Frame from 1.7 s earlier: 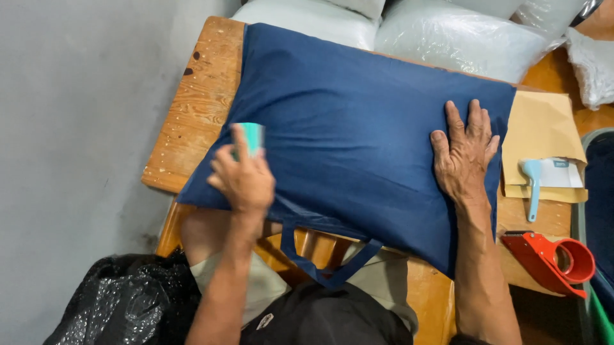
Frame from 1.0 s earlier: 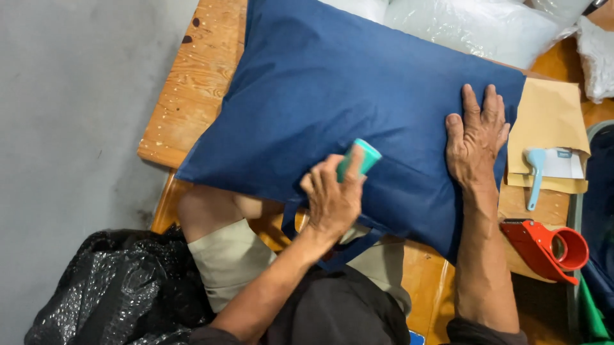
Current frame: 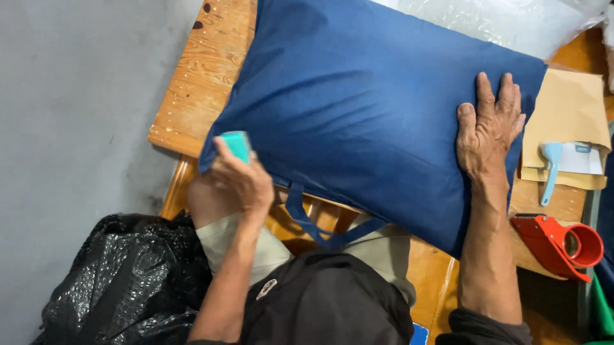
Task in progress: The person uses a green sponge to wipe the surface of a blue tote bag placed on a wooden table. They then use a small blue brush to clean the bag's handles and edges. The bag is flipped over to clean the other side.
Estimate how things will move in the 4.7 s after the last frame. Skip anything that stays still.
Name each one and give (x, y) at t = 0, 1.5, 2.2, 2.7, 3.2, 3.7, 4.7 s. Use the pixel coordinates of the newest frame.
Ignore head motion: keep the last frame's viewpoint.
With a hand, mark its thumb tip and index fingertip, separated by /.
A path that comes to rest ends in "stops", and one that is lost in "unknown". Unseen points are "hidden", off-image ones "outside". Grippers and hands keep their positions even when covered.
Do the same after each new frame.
green sponge: (235, 148) (224, 133) (351, 173) (204, 147) (407, 61) (258, 52) (244, 39)
left hand: (251, 153)/(217, 142) (237, 140)/(204, 131) (358, 185)/(344, 163) (216, 152)/(179, 138) (409, 88)/(409, 62) (260, 56)/(250, 54) (247, 45)/(231, 41)

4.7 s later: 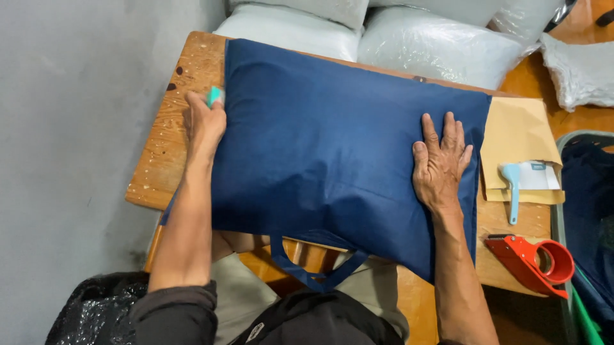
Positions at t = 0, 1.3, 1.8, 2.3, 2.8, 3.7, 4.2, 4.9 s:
green sponge: (214, 97) (338, 54) (235, 71) (378, 69) (222, 48) (325, 31) (246, 47) (205, 34)
left hand: (217, 102)/(202, 100) (349, 70)/(330, 46) (240, 78)/(222, 67) (381, 83)/(373, 54) (224, 49)/(214, 53) (321, 40)/(318, 34) (244, 54)/(236, 48) (212, 43)/(197, 39)

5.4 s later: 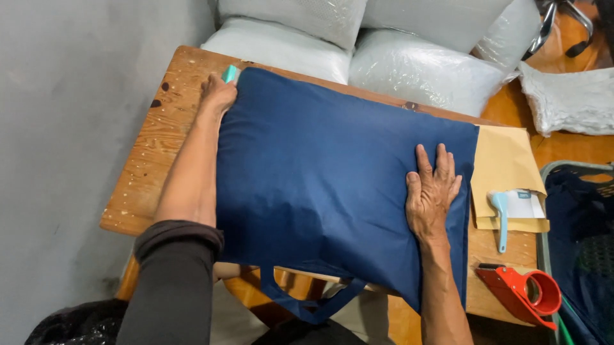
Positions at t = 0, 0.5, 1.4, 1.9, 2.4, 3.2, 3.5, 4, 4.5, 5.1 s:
green sponge: (230, 75) (228, 96) (200, 165) (149, 277) (248, 315) (522, 177) (512, 180) (509, 171) stops
small light blue brush: (501, 214) (501, 214) (501, 214) (501, 214) (501, 214) (501, 214) (501, 214) (497, 191) (419, 219) (413, 198)
left hand: (233, 82)/(212, 76) (227, 103)/(223, 101) (200, 168)/(202, 171) (154, 281)/(140, 268) (263, 310)/(252, 299) (250, 283)/(236, 264) (256, 259)/(234, 253) (260, 251)/(246, 247) (263, 213)/(238, 213) (265, 209)/(237, 210)
right hand: (411, 173)/(419, 148) (413, 171)/(420, 146) (415, 172)/(422, 146) (419, 171)/(427, 146) (257, 321)/(238, 306) (522, 194)/(532, 193) (510, 194)/(518, 191) (495, 201)/(510, 191) (417, 223)/(433, 204) (414, 200)/(429, 182)

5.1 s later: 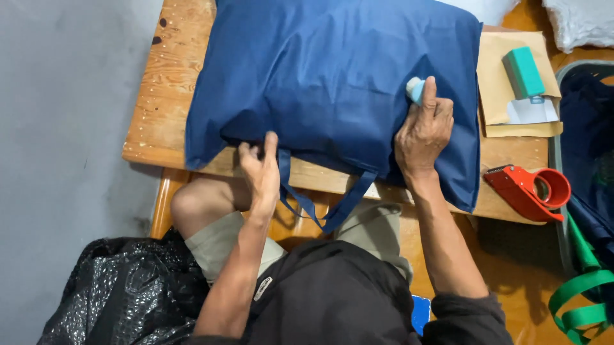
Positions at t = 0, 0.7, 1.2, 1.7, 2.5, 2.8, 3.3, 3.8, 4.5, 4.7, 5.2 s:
small light blue brush: (416, 92) (330, 164) (278, 193) (280, 187) (284, 214) (289, 202) (295, 181) (287, 175) (298, 190) (293, 193) (301, 216)
left hand: (271, 131)/(246, 141) (279, 173)/(273, 176) (284, 194)/(266, 175) (286, 219)/(268, 184) (258, 193)/(270, 163) (260, 173)/(279, 151) (261, 154)/(283, 124) (255, 170)/(269, 148) (271, 167)/(255, 138) (271, 174)/(251, 143) (256, 179)/(259, 159)
right hand: (419, 104)/(434, 78) (330, 175)/(335, 152) (289, 196)/(278, 187) (294, 195)/(281, 181) (292, 219)/(280, 204) (298, 209)/(285, 194) (298, 186)/(292, 165) (288, 180)/(283, 163) (302, 196)/(295, 177) (299, 198)/(296, 181) (304, 223)/(302, 211)

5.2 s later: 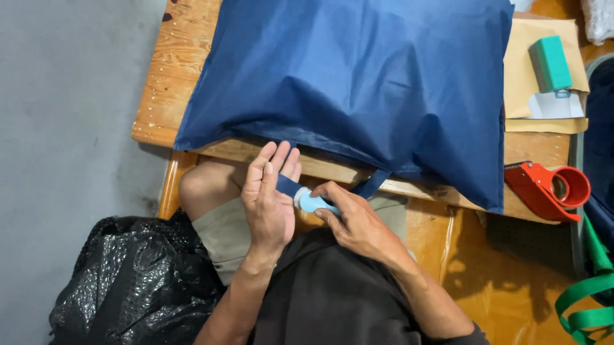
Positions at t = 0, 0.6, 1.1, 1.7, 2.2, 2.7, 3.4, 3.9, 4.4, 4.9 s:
small light blue brush: (314, 202) (336, 225) (331, 243) (349, 219) (337, 229) (357, 210) (372, 195) (411, 179) (289, 152) (417, 173)
left hand: (268, 163)/(271, 143) (318, 219)/(321, 228) (307, 247)/(302, 246) (305, 251)/(301, 252) (304, 255)/(301, 256) (304, 260)/(300, 260) (312, 269)/(307, 263) (305, 260)/(305, 251) (267, 135)/(269, 141) (252, 138)/(254, 153)
right hand: (315, 210)/(313, 197) (341, 230)/(333, 218) (338, 249)/(331, 232) (354, 226)/(353, 212) (346, 237)/(337, 225) (364, 216)/(358, 206) (381, 208)/(374, 195) (414, 188)/(418, 172) (291, 161)/(291, 146) (421, 184)/(425, 172)

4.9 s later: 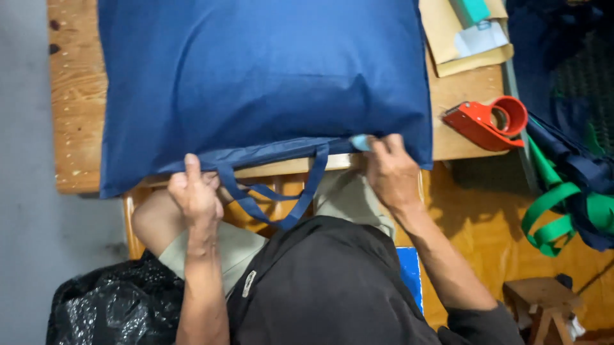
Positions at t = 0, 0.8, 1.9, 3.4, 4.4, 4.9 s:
small light blue brush: (363, 144) (214, 168) (421, 98) (253, 208) (276, 188) (273, 188)
left hand: (188, 156)/(197, 170) (100, 171)/(116, 179) (153, 144)/(148, 155) (237, 194)/(240, 197) (257, 189)/(264, 186) (257, 188)/(266, 181)
right hand: (369, 153)/(369, 141) (223, 171)/(213, 160) (425, 105)/(432, 89) (254, 216)/(250, 202) (279, 196)/(278, 180) (272, 197)/(272, 182)

